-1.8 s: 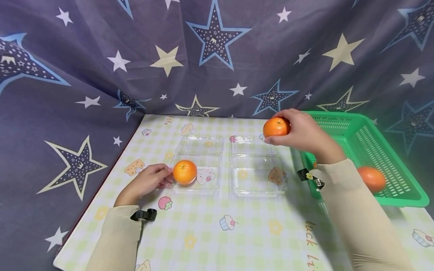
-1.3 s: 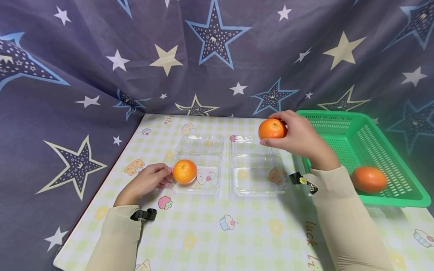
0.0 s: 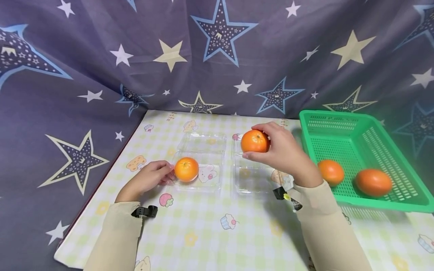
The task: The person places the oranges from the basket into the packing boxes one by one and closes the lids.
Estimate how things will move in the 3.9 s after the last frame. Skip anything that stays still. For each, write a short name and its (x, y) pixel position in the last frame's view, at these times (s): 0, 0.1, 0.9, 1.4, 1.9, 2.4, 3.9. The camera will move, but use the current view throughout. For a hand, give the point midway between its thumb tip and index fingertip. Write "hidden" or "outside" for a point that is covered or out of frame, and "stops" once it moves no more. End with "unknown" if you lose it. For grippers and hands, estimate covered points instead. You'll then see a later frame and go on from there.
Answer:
orange: (255, 142) (252, 143) (236, 152) (229, 156) (221, 163) (218, 165) (210, 170)
right hand: (241, 143) (239, 144) (224, 151) (218, 156) (211, 162) (208, 165) (202, 170)

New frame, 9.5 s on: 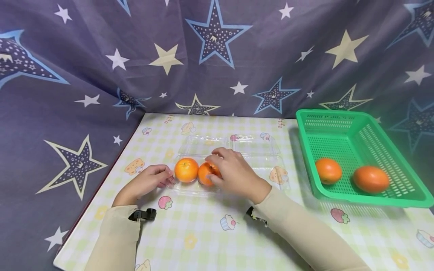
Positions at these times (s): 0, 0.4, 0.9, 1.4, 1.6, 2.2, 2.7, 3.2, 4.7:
right hand: (202, 168) (210, 162) (221, 153) (234, 146) (241, 144) (260, 135) (274, 131) (285, 130) (302, 138)

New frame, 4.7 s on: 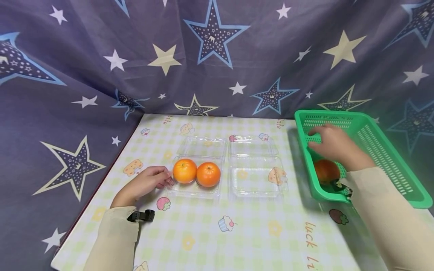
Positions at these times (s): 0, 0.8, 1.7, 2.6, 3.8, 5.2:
orange: (326, 172) (326, 172) (328, 173) (329, 169) (335, 166) (335, 154)
left hand: (166, 176) (166, 176) (166, 176) (162, 173) (212, 168) (224, 175)
right hand: (301, 139) (304, 157) (305, 161) (305, 159) (311, 157) (314, 149)

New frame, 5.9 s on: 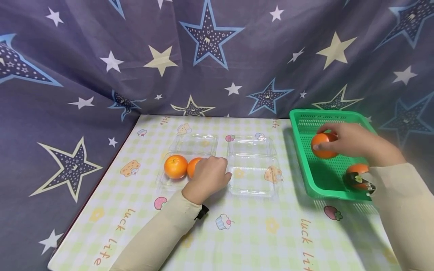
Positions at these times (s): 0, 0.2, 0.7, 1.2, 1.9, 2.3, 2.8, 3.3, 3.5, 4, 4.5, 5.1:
orange: (325, 146) (324, 145) (323, 144) (321, 138) (306, 138) (299, 142) (289, 147) (285, 149) (284, 148) (279, 149) (271, 152) (263, 156)
right hand: (308, 141) (307, 140) (309, 139) (308, 134) (295, 137) (288, 141) (277, 145) (270, 148) (270, 149) (268, 149) (261, 152) (253, 154)

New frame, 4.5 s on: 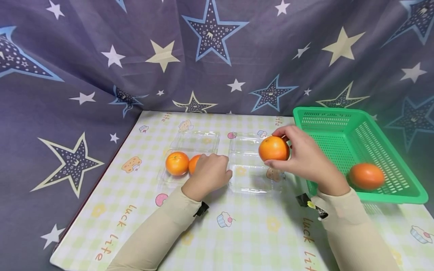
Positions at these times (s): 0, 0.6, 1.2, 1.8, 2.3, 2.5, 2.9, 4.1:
orange: (274, 150) (266, 154) (258, 161) (252, 166) (249, 168) (248, 170) (247, 171) (243, 172)
right hand: (264, 150) (256, 152) (250, 160) (245, 166) (242, 168) (241, 169) (240, 170) (236, 171)

